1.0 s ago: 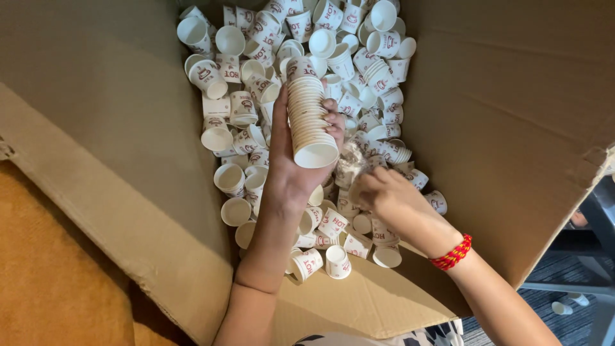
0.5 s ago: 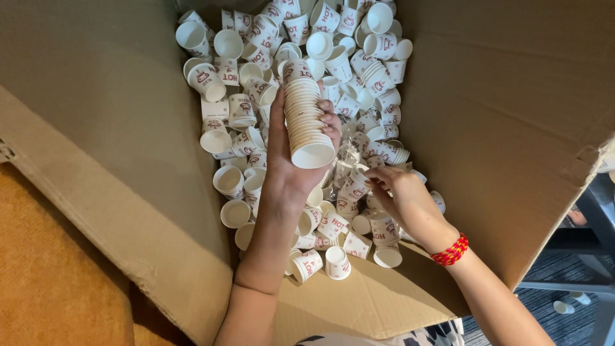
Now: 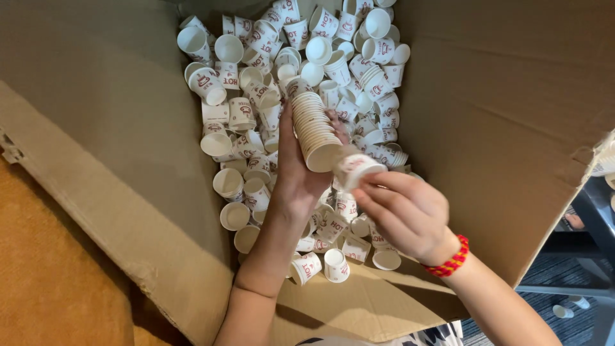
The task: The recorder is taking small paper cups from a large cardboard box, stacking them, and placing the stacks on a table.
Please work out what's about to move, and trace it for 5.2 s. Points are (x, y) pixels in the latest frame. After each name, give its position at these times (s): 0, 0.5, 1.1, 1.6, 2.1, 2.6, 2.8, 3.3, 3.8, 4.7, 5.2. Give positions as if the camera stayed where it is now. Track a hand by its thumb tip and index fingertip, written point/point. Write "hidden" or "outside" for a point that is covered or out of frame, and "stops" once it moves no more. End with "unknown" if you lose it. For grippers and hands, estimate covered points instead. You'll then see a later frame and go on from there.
stack of paper cups: (313, 127) (332, 127) (371, 112) (394, 132) (438, 130) (447, 133) (448, 132) (430, 172) (420, 213) (405, 172) (373, 174)
clear plastic sleeve: (348, 164) (348, 164) (348, 164) (348, 164) (341, 132) (350, 148) (355, 146) (379, 140) (402, 164) (359, 106) (362, 155)
left hand: (290, 100)/(321, 109) (299, 100)/(335, 109) (376, 130)/(353, 85) (402, 165)/(378, 114) (331, 161)/(340, 130) (315, 158)/(332, 132) (322, 144)/(337, 138) (358, 136)/(362, 126) (398, 164)/(389, 158) (383, 161)/(394, 152) (366, 147)/(359, 145)
right hand: (364, 191)/(362, 188) (354, 185)/(350, 174) (405, 131)/(368, 127) (376, 163)/(393, 122) (397, 161)/(423, 129) (407, 165)/(427, 137) (407, 163)/(427, 137) (401, 205)/(418, 169) (404, 244)/(423, 208) (404, 204)/(406, 178) (389, 203)/(397, 165)

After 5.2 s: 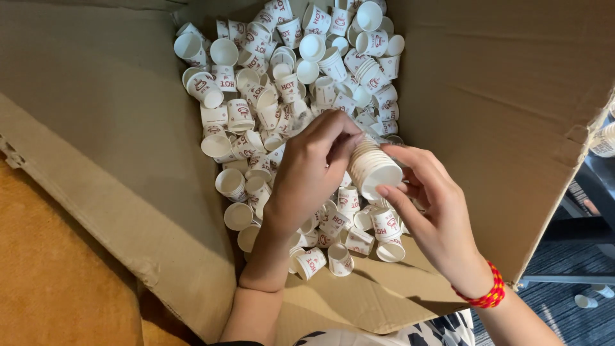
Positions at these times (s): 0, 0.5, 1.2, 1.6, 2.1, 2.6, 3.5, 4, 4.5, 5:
stack of paper cups: (365, 161) (364, 166) (322, 156) (356, 154) (363, 165) (371, 162) (328, 115) (379, 127) (561, 257) outside
clear plastic sleeve: (354, 144) (349, 159) (322, 156) (373, 149) (369, 162) (371, 162) (325, 111) (376, 124) (569, 257) outside
left hand: (357, 136)/(349, 134) (352, 149)/(348, 154) (385, 176)/(376, 174) (373, 192)/(358, 110) (382, 195)/(379, 133) (388, 196)/(388, 121) (356, 139)/(355, 122) (423, 182)/(413, 157) (525, 264)/(504, 188) (400, 188)/(399, 152)
right hand: (383, 190)/(388, 151) (375, 192)/(376, 181) (369, 184)/(364, 153) (383, 171)/(384, 162) (399, 161)/(395, 154) (374, 187)/(370, 172) (352, 210)/(335, 166) (421, 217)/(458, 173) (521, 296)/(539, 247) outside

